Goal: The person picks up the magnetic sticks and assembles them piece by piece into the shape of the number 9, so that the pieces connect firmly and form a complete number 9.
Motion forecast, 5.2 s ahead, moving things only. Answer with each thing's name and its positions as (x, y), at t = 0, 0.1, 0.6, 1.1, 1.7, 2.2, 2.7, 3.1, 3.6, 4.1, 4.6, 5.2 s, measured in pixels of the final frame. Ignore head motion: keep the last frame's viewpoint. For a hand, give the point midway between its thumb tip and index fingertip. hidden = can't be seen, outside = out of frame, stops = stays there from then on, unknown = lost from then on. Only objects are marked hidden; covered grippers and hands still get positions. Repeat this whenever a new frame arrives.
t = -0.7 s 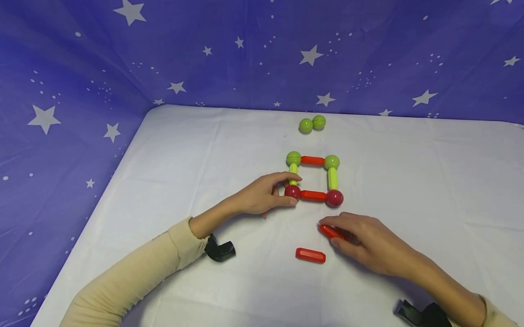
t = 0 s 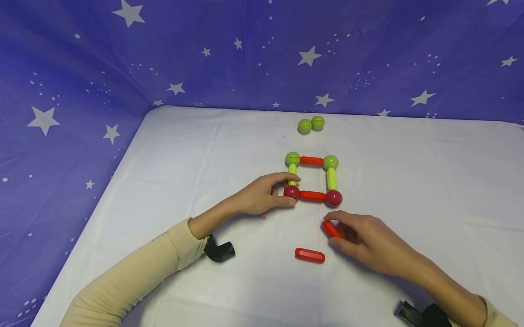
red magnetic stick: (332, 232) (333, 231) (334, 232) (335, 226) (335, 218) stops
right hand: (326, 235) (326, 234) (326, 236) (328, 230) (328, 223) (327, 222) (326, 222) (326, 224) (327, 223) (327, 223) (334, 216) (346, 155)

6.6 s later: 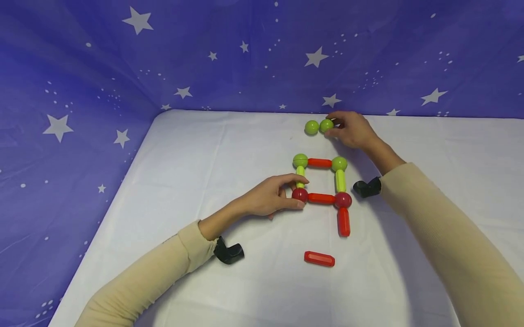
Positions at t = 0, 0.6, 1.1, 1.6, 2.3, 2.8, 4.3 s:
green magnetic ball: (327, 126) (328, 129) (333, 135) (339, 139) (342, 154) (345, 174) (349, 245)
right hand: (327, 125) (328, 129) (332, 132) (336, 139) (339, 153) (342, 174) (345, 251)

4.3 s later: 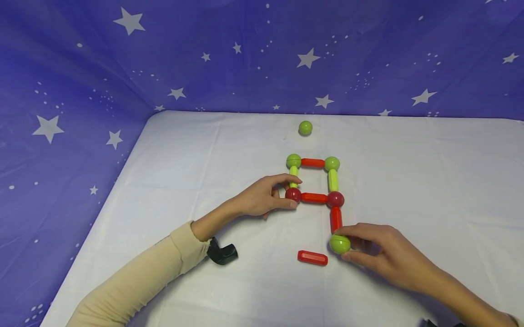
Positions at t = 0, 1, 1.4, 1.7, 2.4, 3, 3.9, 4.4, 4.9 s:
red magnetic stick: (312, 258) (312, 258) (312, 258) (312, 258) (312, 258) (312, 258) (309, 242) (308, 240) (314, 241)
left hand: (298, 197) (298, 196) (298, 196) (298, 195) (292, 203) (311, 249) (304, 245) (305, 242) (310, 243)

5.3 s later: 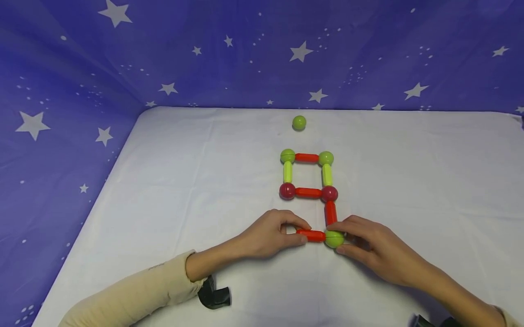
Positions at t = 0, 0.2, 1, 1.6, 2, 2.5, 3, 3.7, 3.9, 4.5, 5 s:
left hand: (307, 237) (307, 237) (306, 238) (305, 237) (303, 233) (291, 171) (292, 112) (301, 119) (302, 121) (298, 120) (295, 119)

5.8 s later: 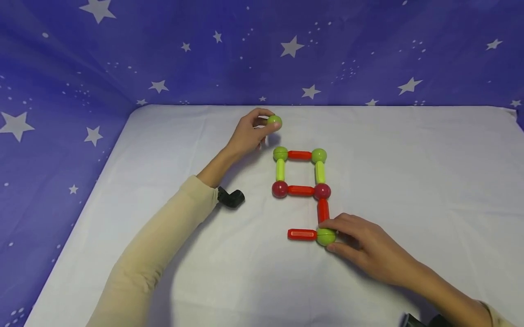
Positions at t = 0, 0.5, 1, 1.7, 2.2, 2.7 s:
green magnetic ball: (274, 123) (277, 142) (275, 183) (271, 225) (274, 232) (278, 232)
left hand: (277, 120) (281, 141) (278, 184) (275, 230) (278, 238) (280, 238)

